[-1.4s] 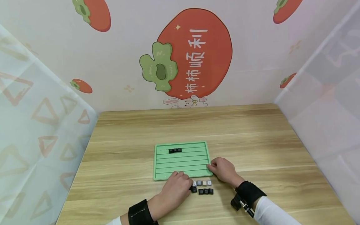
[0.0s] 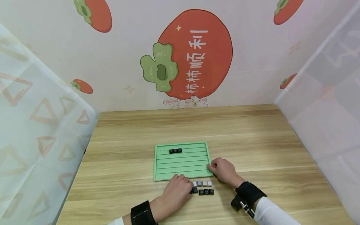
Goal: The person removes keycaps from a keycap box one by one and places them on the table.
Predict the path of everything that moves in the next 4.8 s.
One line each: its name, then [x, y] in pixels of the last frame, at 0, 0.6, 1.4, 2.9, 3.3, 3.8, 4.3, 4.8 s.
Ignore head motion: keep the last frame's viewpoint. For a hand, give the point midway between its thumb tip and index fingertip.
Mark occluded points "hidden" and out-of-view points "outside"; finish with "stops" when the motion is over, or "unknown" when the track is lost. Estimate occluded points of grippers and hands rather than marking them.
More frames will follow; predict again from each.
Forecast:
left hand: [189, 193] [191, 186] [188, 167] [178, 151] [177, 151] [175, 151] stops

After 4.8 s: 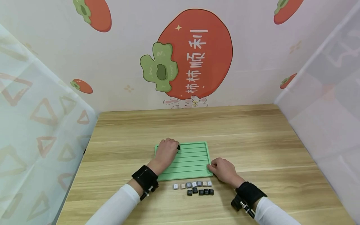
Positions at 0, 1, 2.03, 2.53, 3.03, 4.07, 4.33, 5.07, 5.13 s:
black keycap: [178, 148] [177, 151] [180, 157] [180, 159] [181, 162] [181, 167] [181, 170] [182, 179] [182, 179]
left hand: [174, 151] [174, 154] [177, 159] [177, 161] [178, 164] [178, 169] [179, 172] [179, 180] [179, 181]

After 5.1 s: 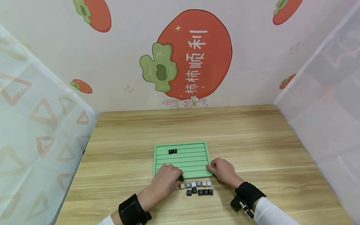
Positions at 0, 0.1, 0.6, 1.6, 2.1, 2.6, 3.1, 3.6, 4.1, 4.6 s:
black keycap: [181, 179] [181, 179] [182, 185] [184, 190] stops
left hand: [179, 180] [179, 181] [180, 186] [181, 193] [180, 191] [180, 190] [182, 186] [180, 177] [178, 170] [176, 166]

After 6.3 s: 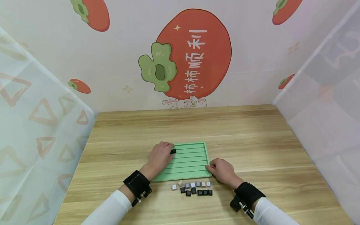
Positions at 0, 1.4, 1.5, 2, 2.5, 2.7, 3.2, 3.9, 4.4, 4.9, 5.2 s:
black keycap: [174, 151] [174, 151] [174, 151] [175, 149] [176, 150] [175, 151] [174, 155] [171, 159] [170, 162] [170, 165] [169, 166]
left hand: [171, 152] [171, 153] [171, 153] [171, 152] [172, 152] [172, 153] [171, 157] [168, 160] [167, 164] [166, 167] [166, 170]

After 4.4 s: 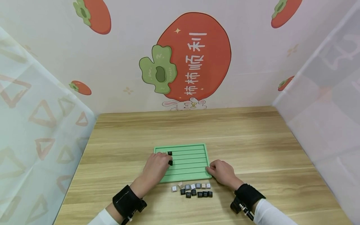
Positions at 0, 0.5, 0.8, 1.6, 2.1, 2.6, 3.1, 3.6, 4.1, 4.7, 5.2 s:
black keycap: [170, 163] [170, 166] [169, 168] [169, 175] [169, 177] [170, 180] [169, 183] [169, 186] [168, 190] [170, 193] [172, 193]
left hand: [167, 165] [167, 168] [166, 171] [166, 177] [166, 179] [166, 182] [167, 185] [166, 188] [164, 191] [164, 195] [167, 195]

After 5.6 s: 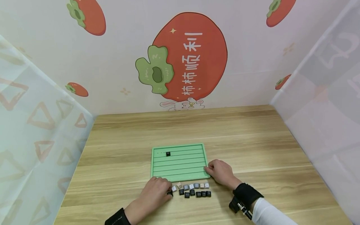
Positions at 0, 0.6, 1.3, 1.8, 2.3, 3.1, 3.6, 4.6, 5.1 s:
left hand: [166, 196] [171, 186] [170, 179] [168, 171] [165, 166] [164, 157] stops

